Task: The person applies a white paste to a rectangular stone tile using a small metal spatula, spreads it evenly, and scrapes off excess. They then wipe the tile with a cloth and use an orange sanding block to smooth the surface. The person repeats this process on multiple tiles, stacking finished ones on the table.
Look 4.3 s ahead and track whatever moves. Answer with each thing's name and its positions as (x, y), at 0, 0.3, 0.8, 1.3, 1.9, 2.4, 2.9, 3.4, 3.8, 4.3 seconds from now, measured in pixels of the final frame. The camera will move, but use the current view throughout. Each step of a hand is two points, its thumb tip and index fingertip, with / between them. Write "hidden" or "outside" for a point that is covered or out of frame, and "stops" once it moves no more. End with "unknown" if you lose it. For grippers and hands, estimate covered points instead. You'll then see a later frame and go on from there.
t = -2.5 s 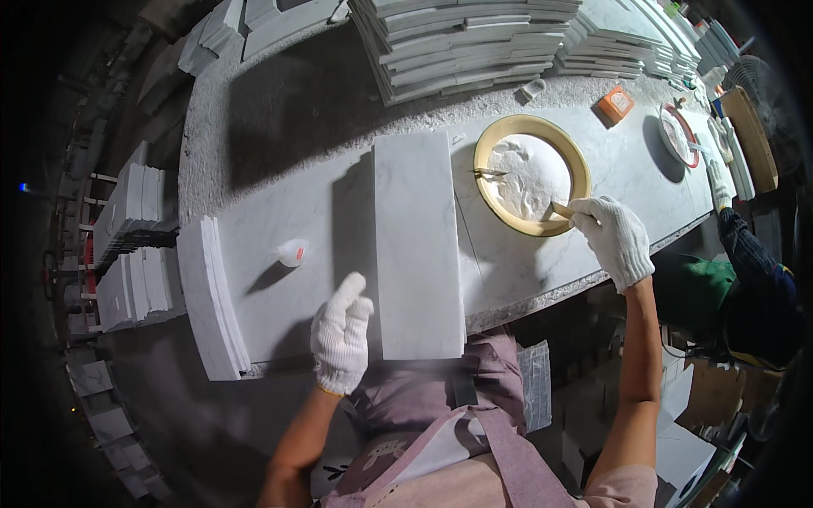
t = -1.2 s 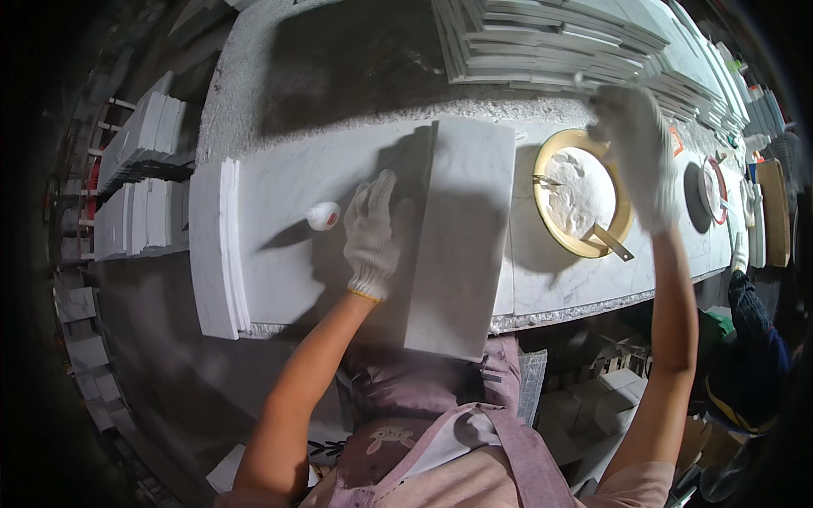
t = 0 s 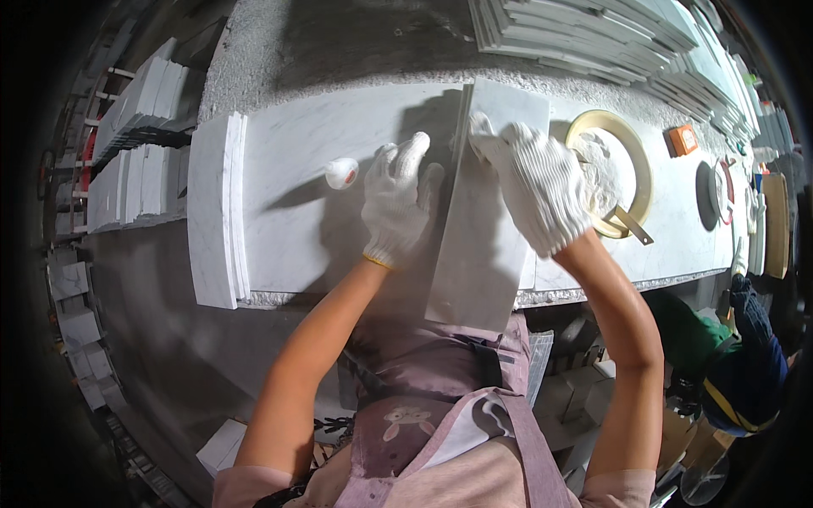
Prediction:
small curved gray sanding pad: (480, 127) (479, 213) (485, 220) (504, 133) (466, 352) (516, 256) (490, 154) (497, 168) (475, 101) (447, 290)
right hand: (505, 172)/(496, 148) (503, 228)/(494, 208) (501, 251)/(500, 237) (519, 174)/(506, 157) (498, 368)/(475, 353) (524, 290)/(526, 259) (513, 193)/(506, 169) (519, 198)/(505, 173) (499, 146)/(494, 121) (470, 313)/(469, 288)

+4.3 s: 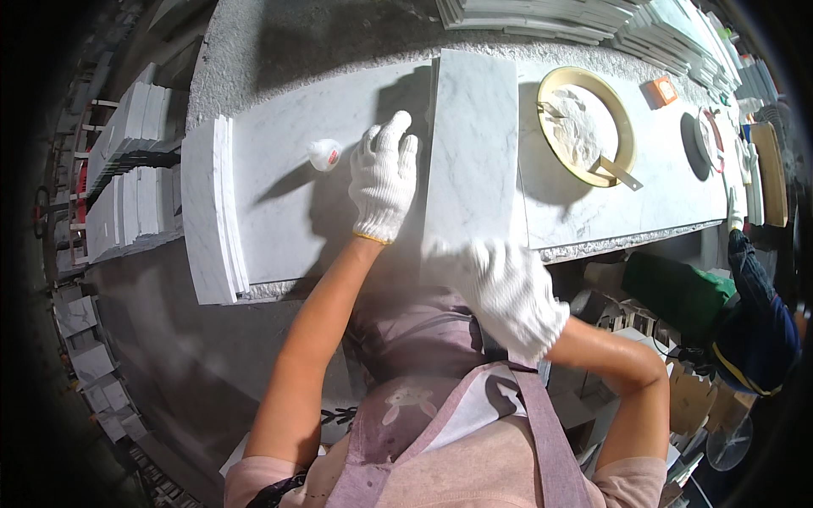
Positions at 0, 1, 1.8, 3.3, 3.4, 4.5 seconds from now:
small curved gray sanding pad: (438, 254) (480, 234) (462, 241) (526, 217) (526, 217) (532, 261)
rectangular white marble tile: (473, 166) (473, 166) (456, 162) (201, 220) stops
left hand: (411, 139)/(404, 119) (416, 210)/(404, 196) (432, 193)/(392, 180) (179, 253)/(185, 252) (180, 252)/(186, 251) (483, 162)/(488, 120)
right hand: (464, 273)/(459, 248) (516, 267)/(504, 239) (496, 262)/(488, 243) (535, 235)/(522, 226) (536, 235)/(523, 225) (551, 286)/(547, 267)

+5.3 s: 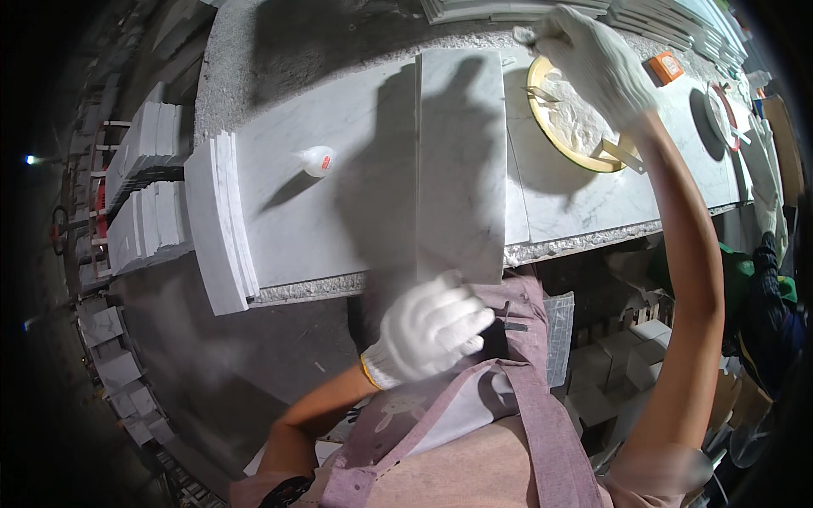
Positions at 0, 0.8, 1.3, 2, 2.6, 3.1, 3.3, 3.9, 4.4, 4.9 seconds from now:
rectangular white marble tile: (461, 165) (461, 165) (458, 164) (440, 163) (419, 171) (411, 231) (406, 264) (515, 176) (499, 148) (493, 164)
left hand: (480, 339)/(489, 312) (408, 271)/(397, 248) (424, 261)/(400, 238) (414, 247)/(401, 242) (378, 278)/(353, 272) (390, 302)/(356, 274) (367, 311)/(338, 277) (530, 30)/(496, 40) (504, 2)/(478, 38) (500, 5)/(477, 39)
right hand: (553, 51)/(546, 32) (520, 283)/(515, 248) (488, 305)/(499, 254) (462, 312)/(465, 265) (503, 255)/(498, 204) (473, 174)/(443, 141) (484, 226)/(495, 214) (565, 214)/(566, 218) (552, 184)/(549, 174) (636, 170)/(653, 145)

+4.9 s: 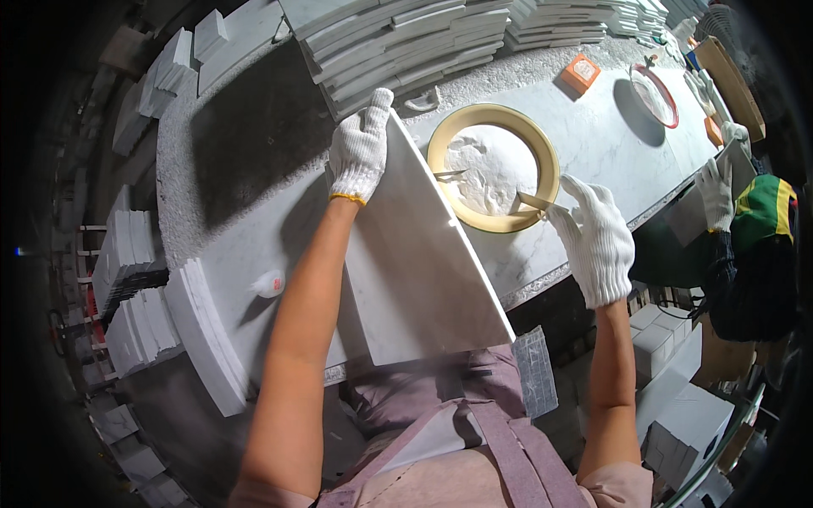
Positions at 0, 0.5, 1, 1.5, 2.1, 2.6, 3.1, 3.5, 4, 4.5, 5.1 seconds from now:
small metal spatula: (536, 203) (532, 186) (514, 183) (487, 191) (472, 188) (472, 188) (470, 187) (466, 171) (477, 193) (475, 201) (529, 200)
rectangular white marble tile: (426, 241) (430, 238) (431, 238) (435, 237) (434, 238) (433, 238) (433, 237) (436, 237) (438, 237) (439, 236) (447, 233)
left hand: (385, 90)/(379, 126) (394, 90)/(386, 126) (397, 92)/(388, 122) (406, 94)/(390, 122) (404, 92)/(393, 122) (404, 94)/(390, 124) (406, 93)/(389, 123) (408, 93)/(389, 121) (409, 94)/(390, 121) (410, 94)/(394, 121) (413, 94)/(399, 122)
right hand: (557, 212)/(570, 181) (555, 204)/(552, 188) (534, 193)/(533, 180) (513, 203)/(509, 191) (496, 206)/(493, 191) (491, 210)/(493, 191) (492, 213)/(494, 191) (498, 183)/(492, 170) (505, 191)/(497, 181) (506, 196)/(498, 186) (549, 205)/(550, 185)

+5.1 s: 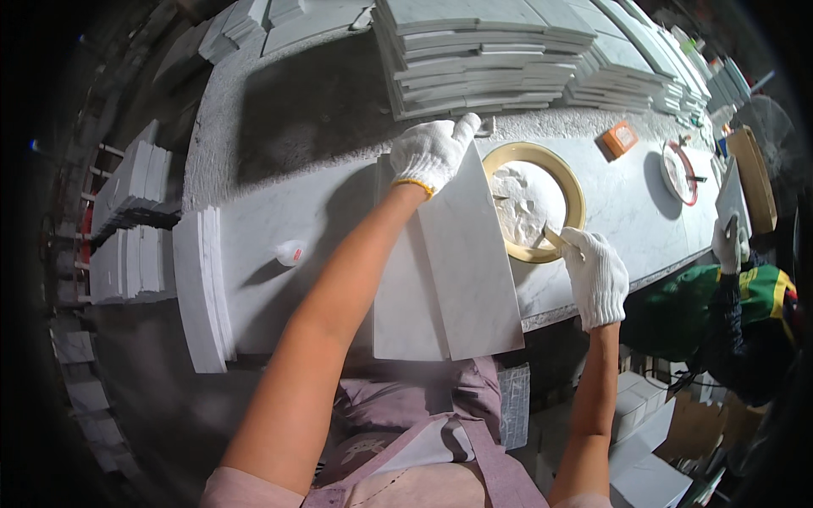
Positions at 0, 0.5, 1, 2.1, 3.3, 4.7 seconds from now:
rectangular white marble tile: (471, 251) (472, 270) (476, 247) (473, 255) stops
small glue bottle with red label: (291, 254) (291, 254) (296, 245) (533, 236) (527, 227) (601, 198)
right hand: (570, 247)/(575, 230) (353, 243)/(328, 203) (300, 253)/(292, 248) (542, 233)/(537, 209) (532, 219)/(526, 203) (592, 204)/(609, 193)

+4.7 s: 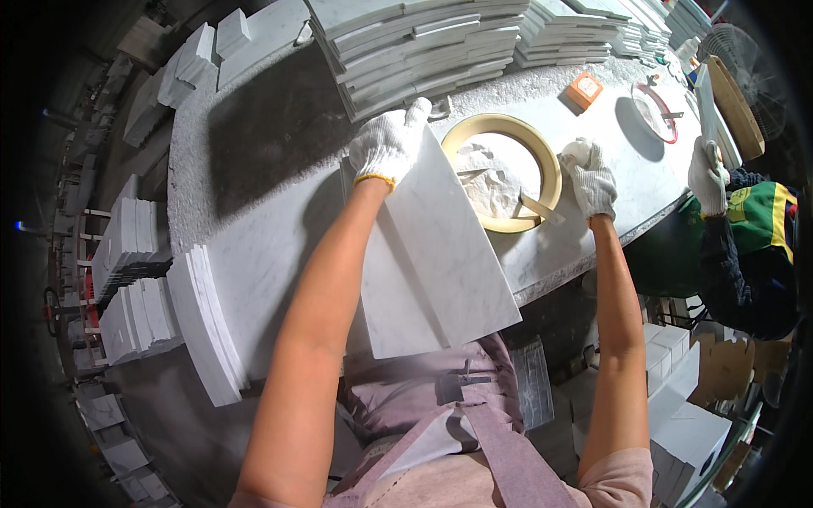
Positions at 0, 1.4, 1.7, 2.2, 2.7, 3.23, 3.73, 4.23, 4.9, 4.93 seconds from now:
small metal spatula: (537, 208) (537, 208) (537, 208) (537, 208) (550, 202) (514, 207) (495, 205) (496, 215) (473, 247) (473, 247)
rectangular white marble tile: (447, 237) (420, 287) (419, 290) (421, 283) (412, 266) stops
left hand: (426, 102)/(411, 125) (422, 159)/(395, 171) (423, 157)/(396, 161) (419, 267)/(414, 255) (489, 376)/(476, 359) (496, 372)/(473, 362) (498, 372)/(473, 363) (496, 369)/(473, 362) (483, 364)/(472, 363) (482, 365)/(471, 364)
right hand: (569, 162)/(584, 148) (469, 358)/(460, 364) (463, 364)/(457, 368) (563, 234)/(584, 204) (572, 217)/(571, 207) (543, 219)/(544, 211) (518, 216)/(520, 206) (525, 224)/(524, 219) (503, 261)/(505, 246) (502, 261)/(504, 246)

